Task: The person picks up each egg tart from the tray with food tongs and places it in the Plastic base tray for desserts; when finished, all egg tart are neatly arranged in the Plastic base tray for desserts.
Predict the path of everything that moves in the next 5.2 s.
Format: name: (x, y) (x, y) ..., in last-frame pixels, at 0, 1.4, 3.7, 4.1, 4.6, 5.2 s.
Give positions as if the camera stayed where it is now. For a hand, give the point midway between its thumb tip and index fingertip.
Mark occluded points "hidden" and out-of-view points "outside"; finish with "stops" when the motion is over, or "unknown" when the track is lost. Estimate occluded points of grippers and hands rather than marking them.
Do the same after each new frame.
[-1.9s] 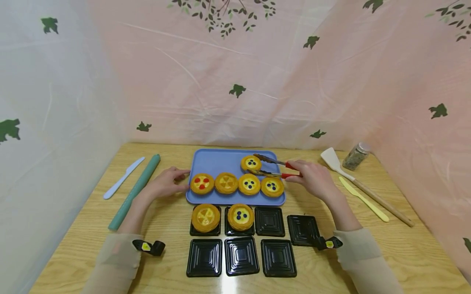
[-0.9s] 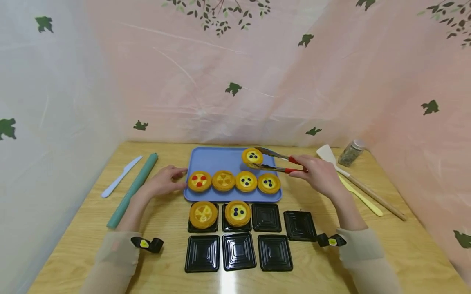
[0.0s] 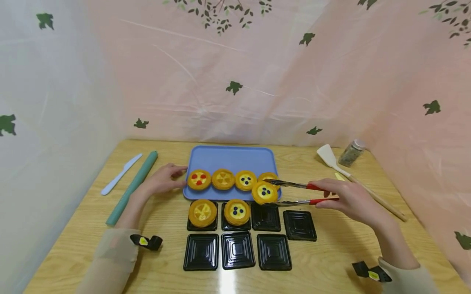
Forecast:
metal tongs with red handles: (302, 194) (302, 205) (302, 207) (302, 207) (302, 202) (250, 173)
egg tart with blueberries: (265, 193) (266, 210) stops
right hand: (313, 195) (314, 205) (311, 207) (312, 207) (312, 201) (260, 177)

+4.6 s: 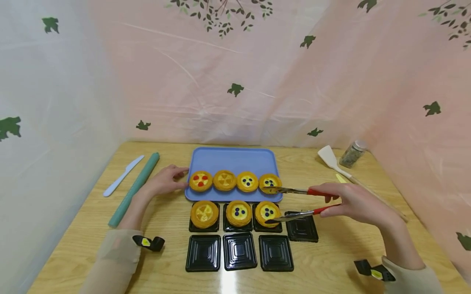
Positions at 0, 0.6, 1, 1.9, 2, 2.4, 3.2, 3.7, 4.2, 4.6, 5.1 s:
metal tongs with red handles: (303, 203) (251, 174) (232, 176) (227, 180) (227, 180) (227, 181) (227, 181) (226, 181) (226, 181) (226, 181) (242, 176)
egg tart with strawberries: (200, 181) (200, 181) (200, 181) (200, 181) (200, 181) (200, 181) (201, 180) (201, 180) (201, 180) (201, 180) (211, 173)
right hand: (314, 202) (261, 178) (241, 179) (237, 183) (237, 184) (237, 184) (237, 184) (237, 184) (237, 184) (237, 183) (255, 179)

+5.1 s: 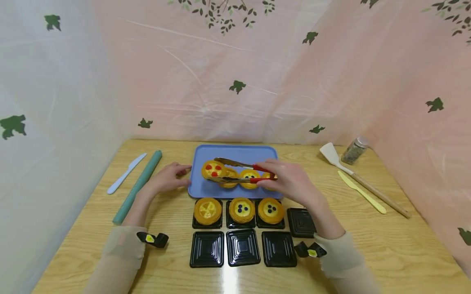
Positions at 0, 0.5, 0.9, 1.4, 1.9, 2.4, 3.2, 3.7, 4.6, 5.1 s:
metal tongs with red handles: (245, 173) (293, 182) (327, 193) (343, 208) (350, 217) (351, 216) (346, 209) stops
egg tart with strawberries: (213, 171) (255, 177) (284, 185) (299, 199) (306, 210) (307, 214) (307, 214) (306, 217) stops
right hand: (257, 176) (306, 186) (337, 198) (354, 212) (362, 220) (362, 219) (358, 207) (358, 209) stops

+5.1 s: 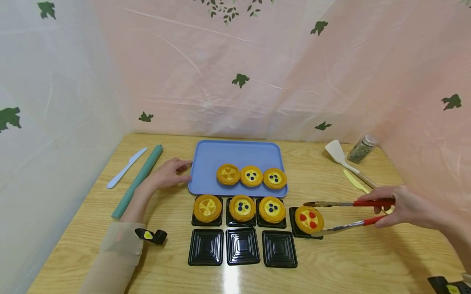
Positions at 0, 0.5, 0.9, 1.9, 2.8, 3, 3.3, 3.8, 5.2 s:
metal tongs with red handles: (352, 214) (355, 212) (356, 182) (269, 150) (260, 164) (258, 167) stops
right hand: (365, 213) (369, 210) (369, 185) (282, 151) (268, 167) (265, 169) stops

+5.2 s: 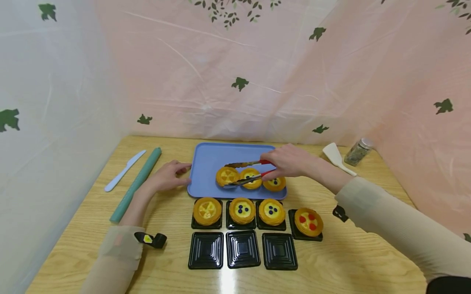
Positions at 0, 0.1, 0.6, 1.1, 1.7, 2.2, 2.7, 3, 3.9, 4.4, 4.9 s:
metal tongs with red handles: (255, 170) (255, 170) (256, 169) (254, 167) (246, 200) (239, 220) (237, 228) stops
egg tart with yellow fruit wedges: (227, 177) (227, 177) (227, 177) (221, 176) (212, 213) (206, 238) (205, 246) stops
right hand: (264, 173) (264, 173) (265, 172) (265, 172) (260, 200) (251, 216) (248, 223) stops

